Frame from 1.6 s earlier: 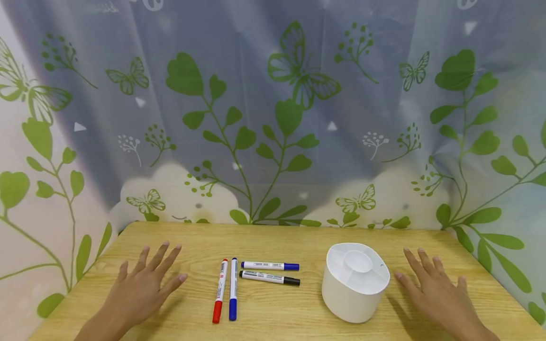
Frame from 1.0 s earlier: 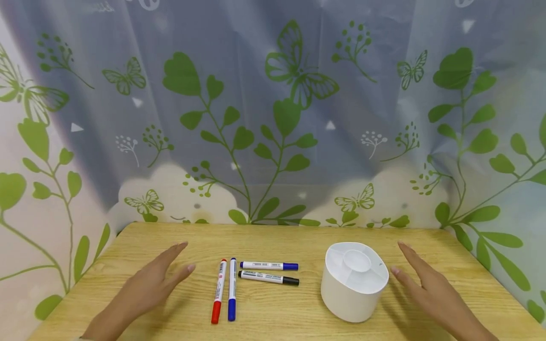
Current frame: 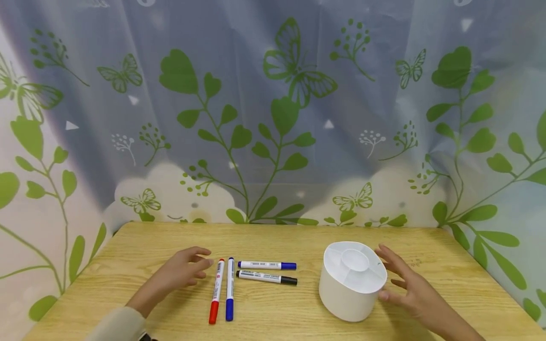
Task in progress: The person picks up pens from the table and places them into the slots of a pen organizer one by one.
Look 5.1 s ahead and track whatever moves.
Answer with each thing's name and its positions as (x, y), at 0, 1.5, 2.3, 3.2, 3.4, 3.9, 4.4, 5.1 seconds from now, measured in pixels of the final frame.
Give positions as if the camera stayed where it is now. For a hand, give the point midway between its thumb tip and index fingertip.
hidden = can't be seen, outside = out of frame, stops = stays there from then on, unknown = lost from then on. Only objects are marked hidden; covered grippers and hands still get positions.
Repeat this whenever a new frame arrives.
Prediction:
red-capped marker: (217, 291) (223, 292) (211, 291) (216, 279) (223, 276) (242, 267) (276, 252) (312, 243)
left hand: (216, 252) (229, 261) (227, 262) (230, 245) (235, 242) (250, 230) (270, 218) (298, 214)

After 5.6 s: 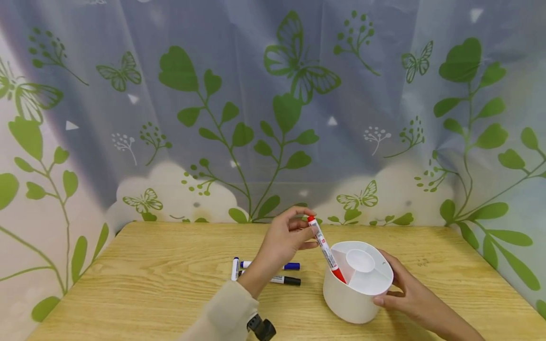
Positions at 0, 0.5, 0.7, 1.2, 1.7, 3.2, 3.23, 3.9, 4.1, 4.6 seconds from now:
red-capped marker: (327, 250) (333, 253) (335, 256) (336, 257) (337, 261) (340, 272) stops
left hand: (315, 220) (325, 227) (328, 228) (330, 232) (333, 240) (246, 246) (244, 247) (232, 250) (234, 252) (239, 254)

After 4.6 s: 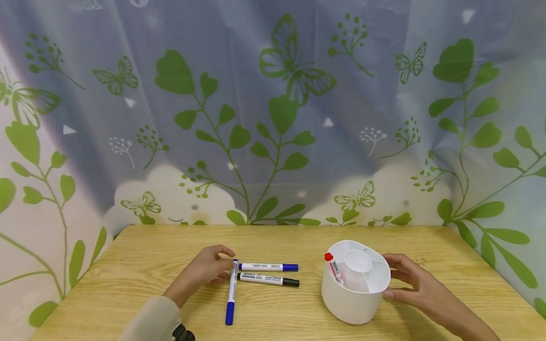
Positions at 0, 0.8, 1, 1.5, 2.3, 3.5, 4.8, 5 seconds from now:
blue-capped marker: (232, 292) (231, 291) (230, 291) (227, 291) (215, 293) (253, 272) (315, 246) (321, 245)
left hand: (237, 256) (240, 261) (240, 261) (239, 262) (232, 261) (253, 236) (301, 215) (306, 215)

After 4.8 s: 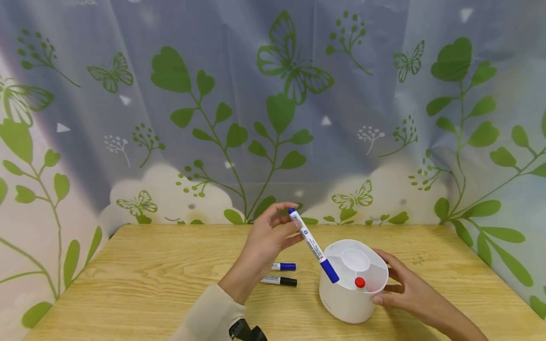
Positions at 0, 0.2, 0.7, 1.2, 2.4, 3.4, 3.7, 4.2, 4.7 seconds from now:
blue-capped marker: (313, 245) (318, 244) (325, 255) (330, 260) (332, 268) (338, 275) stops
left hand: (299, 214) (303, 214) (314, 224) (320, 233) (330, 251) (318, 249) (297, 249) (260, 250) (238, 257)

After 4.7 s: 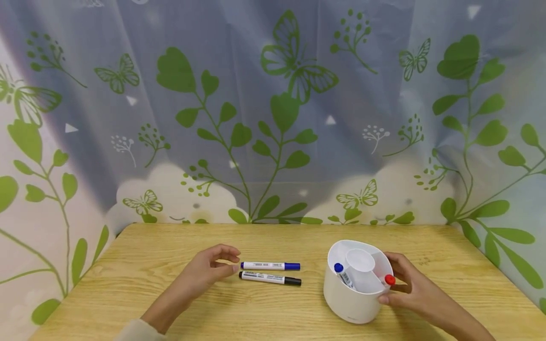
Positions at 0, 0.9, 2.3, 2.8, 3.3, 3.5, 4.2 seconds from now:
left hand: (242, 256) (241, 262) (249, 271) (249, 276) (251, 282) (253, 282) (252, 261)

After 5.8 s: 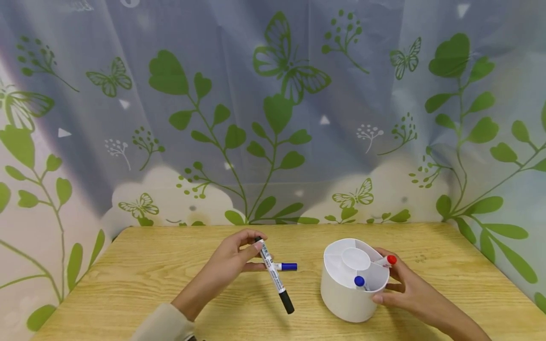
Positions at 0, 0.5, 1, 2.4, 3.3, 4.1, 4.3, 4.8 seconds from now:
black-capped marker: (275, 275) (287, 266) (307, 252) (329, 260) (333, 268) (334, 270) stops
left hand: (265, 238) (277, 229) (291, 218) (318, 234) (326, 249) (330, 254) (326, 253) (289, 255)

